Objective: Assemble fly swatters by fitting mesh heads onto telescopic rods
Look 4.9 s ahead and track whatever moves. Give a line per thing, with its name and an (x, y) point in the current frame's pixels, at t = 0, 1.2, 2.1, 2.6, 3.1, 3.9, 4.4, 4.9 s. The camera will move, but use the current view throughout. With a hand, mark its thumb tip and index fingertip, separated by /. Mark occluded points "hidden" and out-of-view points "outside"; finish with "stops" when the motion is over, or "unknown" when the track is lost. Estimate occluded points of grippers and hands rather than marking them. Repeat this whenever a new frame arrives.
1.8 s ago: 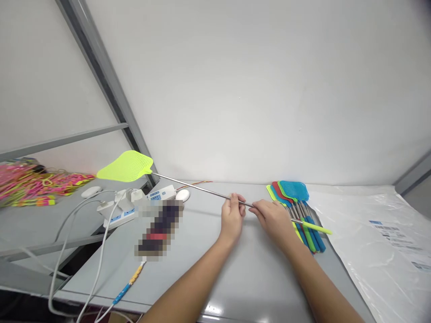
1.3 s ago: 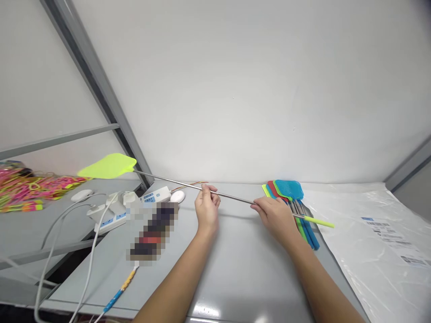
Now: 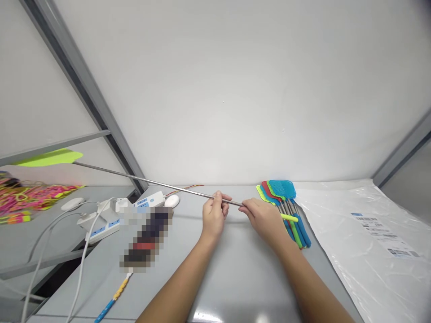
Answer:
neon yellow telescopic fly swatter: (168, 187) (167, 188) (190, 195) (184, 192) (180, 190) (189, 191) (193, 194) (190, 190)
left hand: (217, 191)/(228, 200) (201, 188)/(210, 194) (219, 193)/(226, 199) (216, 192)/(221, 197) (237, 200)/(243, 204) (197, 187)/(205, 191) (211, 192)/(218, 197) (237, 202)/(243, 209)
right hand: (243, 208)/(247, 210) (252, 207)/(265, 215) (263, 203)/(264, 204) (267, 202)/(270, 209) (255, 209)/(257, 214) (267, 204)/(267, 210) (265, 206)/(266, 213) (253, 212)/(254, 218)

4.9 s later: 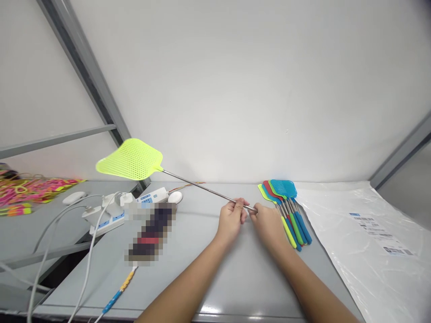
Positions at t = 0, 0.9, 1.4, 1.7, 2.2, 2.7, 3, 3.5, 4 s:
neon yellow telescopic fly swatter: (195, 186) (213, 194) (217, 195) (225, 198) (226, 201) (226, 199) (216, 200) (214, 203) (220, 203)
left hand: (242, 198)/(247, 205) (185, 184)/(198, 186) (204, 187)/(215, 193) (216, 191)/(228, 198) (236, 197)/(247, 203) (203, 187)/(213, 181) (193, 185)/(198, 181) (195, 184)/(203, 181) (207, 187)/(219, 186)
right hand: (256, 210)/(257, 215) (267, 203)/(270, 209) (268, 202)/(270, 208) (270, 201)/(273, 207) (255, 208)/(258, 212) (258, 208)/(260, 212) (247, 214)/(251, 219) (235, 220)/(243, 229) (237, 218)/(239, 224)

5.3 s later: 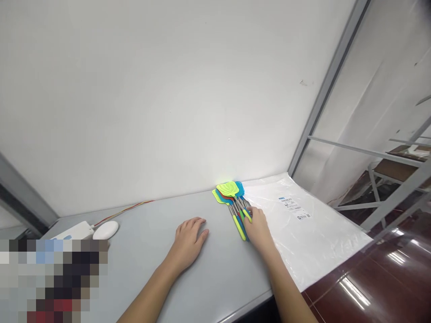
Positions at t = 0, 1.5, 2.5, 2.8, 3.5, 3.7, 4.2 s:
neon yellow telescopic fly swatter: (238, 203) (181, 216) (183, 234) stops
bunch of multicolored fly swatters: (234, 206) (182, 210) (186, 215) stops
left hand: (206, 230)/(207, 223) (185, 224)/(178, 207) (199, 272)/(195, 247) (201, 276)/(197, 251) (205, 289)/(203, 257) (205, 287)/(203, 257) (203, 281)/(203, 257)
right hand: (248, 216)/(247, 209) (205, 219)/(198, 207) (210, 257)/(211, 235) (210, 259)/(212, 236) unknown

